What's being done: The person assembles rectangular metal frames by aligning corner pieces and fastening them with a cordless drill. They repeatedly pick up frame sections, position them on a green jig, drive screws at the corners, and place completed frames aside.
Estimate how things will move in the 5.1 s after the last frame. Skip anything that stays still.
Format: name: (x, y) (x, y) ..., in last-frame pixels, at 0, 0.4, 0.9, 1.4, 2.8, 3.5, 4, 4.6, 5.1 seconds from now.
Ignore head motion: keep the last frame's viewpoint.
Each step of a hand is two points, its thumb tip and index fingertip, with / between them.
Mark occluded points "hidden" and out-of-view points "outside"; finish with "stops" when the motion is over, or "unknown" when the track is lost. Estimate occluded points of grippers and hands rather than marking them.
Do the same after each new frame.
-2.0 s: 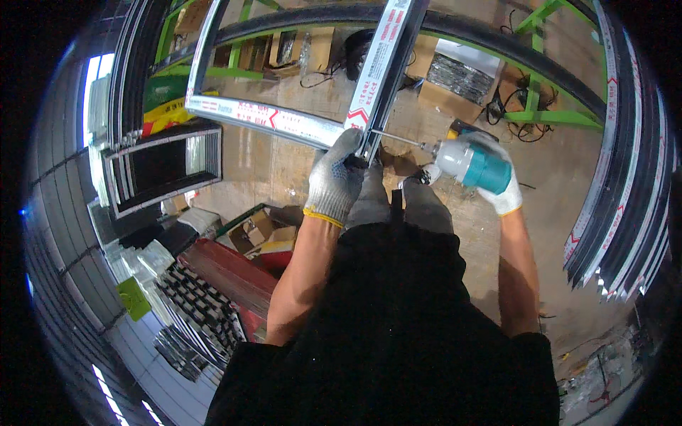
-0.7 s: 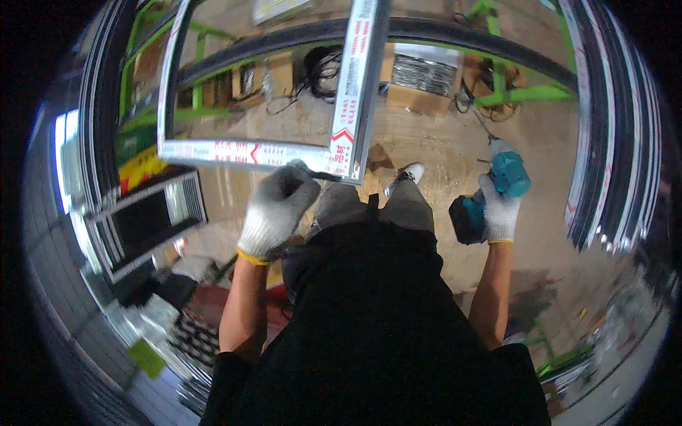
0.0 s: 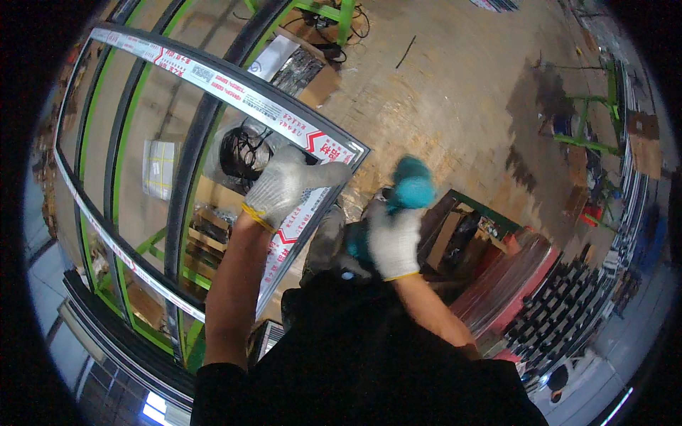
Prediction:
teal cordless drill: (407, 194) (399, 203) (432, 232) (444, 276) (510, 379) (539, 345) (525, 347) stops
assembled rectangular metal frame: (192, 170) (186, 168) (183, 172) (174, 197) (268, 232) hidden hidden (132, 216) (118, 161)
left hand: (340, 171)/(332, 164) (331, 174)/(331, 161) (327, 148)/(326, 152) (323, 134)/(321, 140) (383, 248)/(381, 257) (393, 236)/(385, 234) (353, 201)/(345, 202) (202, 276)/(214, 279) (238, 259)/(232, 257)
right hand: (371, 204)/(383, 196) (370, 213)/(382, 204) (403, 239)/(414, 220) (411, 268)/(428, 245) (492, 333)/(503, 333) (528, 306)/(539, 307) (469, 265)/(477, 256) (291, 114)/(314, 80) (338, 102)/(366, 63)

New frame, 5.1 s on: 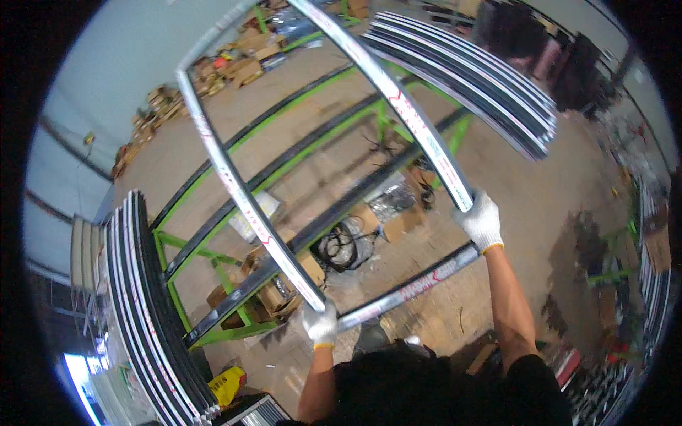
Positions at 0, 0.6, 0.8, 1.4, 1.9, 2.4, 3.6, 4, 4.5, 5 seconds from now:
assembled rectangular metal frame: (325, 165) (490, 214) (497, 276) outside outside outside outside stops
long metal profile with printed film: hidden hidden hidden hidden hidden hidden (141, 373) (154, 334) (151, 321) (170, 317)
left hand: (327, 299)/(317, 298) (341, 142)/(335, 142) (410, 144)/(408, 137) outside outside outside outside outside outside (231, 411)/(238, 410)
right hand: (454, 208)/(469, 193) (581, 255)/(609, 251) (524, 365)/(549, 374) outside outside outside (172, 400)/(171, 384) (173, 372)/(178, 344) (173, 367)/(186, 363) (198, 353)/(208, 352)

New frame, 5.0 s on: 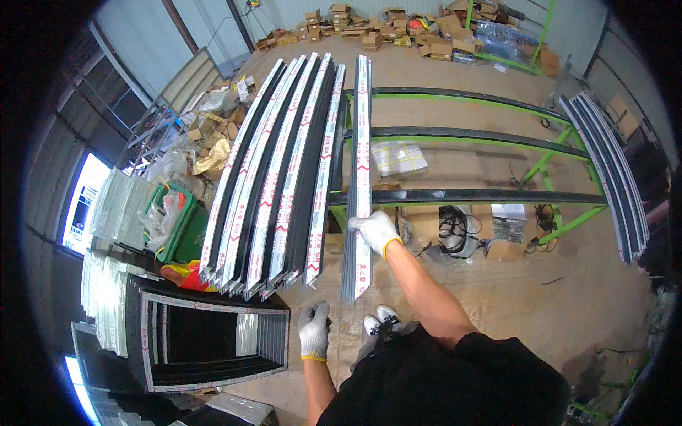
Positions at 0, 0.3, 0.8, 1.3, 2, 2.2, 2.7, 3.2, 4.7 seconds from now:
long metal profile with printed film: (361, 170) (373, 170) (380, 170) (391, 171) (441, 152) (444, 144) (449, 142) (449, 149) hidden
long metal profile with printed film: hidden (350, 192) (353, 174) (345, 171) (396, 144) stops
long metal profile with printed film: hidden hidden hidden hidden (608, 180) (609, 182) (596, 175) (566, 166) hidden
left hand: (324, 304)/(326, 306) (329, 295)/(331, 296) (355, 278)/(339, 278) (369, 268)/(355, 261) (432, 255)/(424, 256) (437, 247)/(431, 246) (447, 243)/(441, 242) (450, 247)/(436, 248) (545, 356)/(540, 358)
right hand: (352, 224)/(358, 231) (373, 222)/(374, 229) (370, 230)/(382, 224) (392, 223)/(399, 218) (550, 224)/(551, 219) (608, 235)/(612, 231) (585, 247)/(594, 234) (555, 252)/(561, 239) outside

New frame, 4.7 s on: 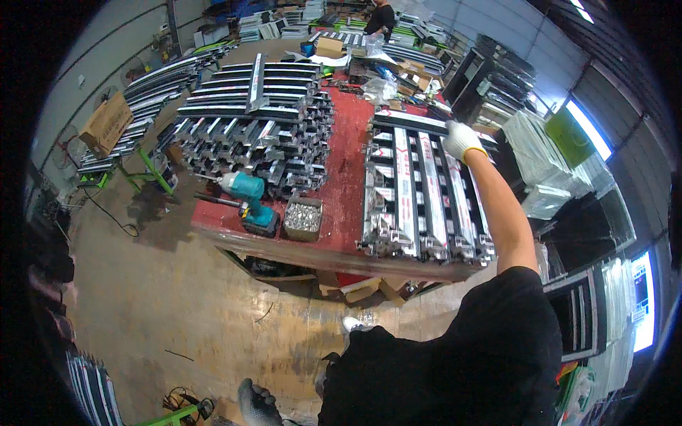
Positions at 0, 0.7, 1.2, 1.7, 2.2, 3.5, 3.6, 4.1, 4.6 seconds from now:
short metal profile with corner connectors: (432, 126) (382, 95) (230, 301) (220, 410) outside outside outside outside outside
left hand: (247, 387)/(253, 386) (258, 322)/(256, 320) (243, 316)/(220, 327) outside outside outside outside outside outside
right hand: (447, 139)/(448, 130) (441, 97)/(431, 78) (257, 244)/(216, 250) (205, 395)/(208, 375) outside/(229, 421) outside outside outside (195, 425)/(203, 424)

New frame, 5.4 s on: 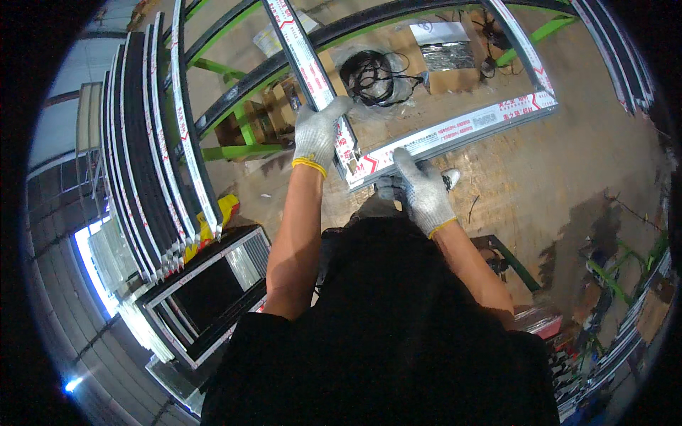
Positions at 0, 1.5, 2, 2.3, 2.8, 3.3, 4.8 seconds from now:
long metal profile with printed film: (302, 59) (308, 71) (291, 53) (301, 50) (299, 50) (272, 15) (272, 15)
long metal profile with printed film: (514, 30) (514, 30) (514, 30) outside outside outside outside
short metal profile with corner connectors: (453, 133) (458, 129) (455, 128) (462, 115) (470, 114) (475, 111) (474, 92)
left hand: (345, 101)/(340, 107) (351, 102)/(344, 107) (350, 105)/(342, 106) (365, 109)/(356, 105) (313, 52)/(308, 59) (506, 9)/(502, 17) (500, 16)/(494, 22)
right hand: (403, 152)/(396, 156) (381, 156)/(377, 161) (485, 170)/(490, 166) (477, 115)/(479, 116) (478, 113)/(474, 111) (513, 89)/(505, 93) (531, 73)/(533, 81)

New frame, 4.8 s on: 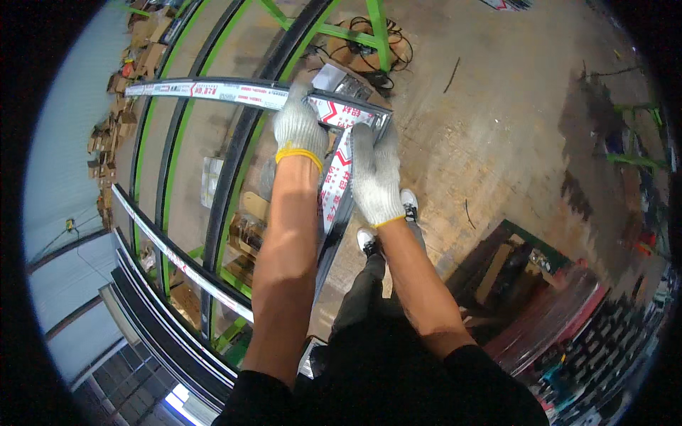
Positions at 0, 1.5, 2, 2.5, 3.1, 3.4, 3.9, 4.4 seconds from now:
teal cordless drill: (556, 386) (556, 386) (556, 386) (576, 368) (522, 311) (511, 277) (453, 263) (415, 266)
long metal profile with printed film: (250, 93) (230, 114) (238, 109) (238, 109) (238, 109) (238, 109) (238, 109) (250, 113)
short metal profile with corner connectors: (336, 213) (299, 276) (311, 246) stops
left hand: (303, 78)/(309, 85) (253, 320)/(269, 319) (293, 322)/(301, 303) (422, 322)/(431, 308) (393, 254)/(406, 248) (367, 243)/(373, 239) (298, 171)/(297, 182) (327, 140)/(318, 144)
right hand: (373, 124)/(393, 113) (344, 159)/(391, 121) (549, 345)/(552, 350) (572, 347)/(580, 341) (491, 301)/(493, 292) (478, 285)/(475, 269) (440, 254)/(431, 239) (409, 253)/(401, 253)

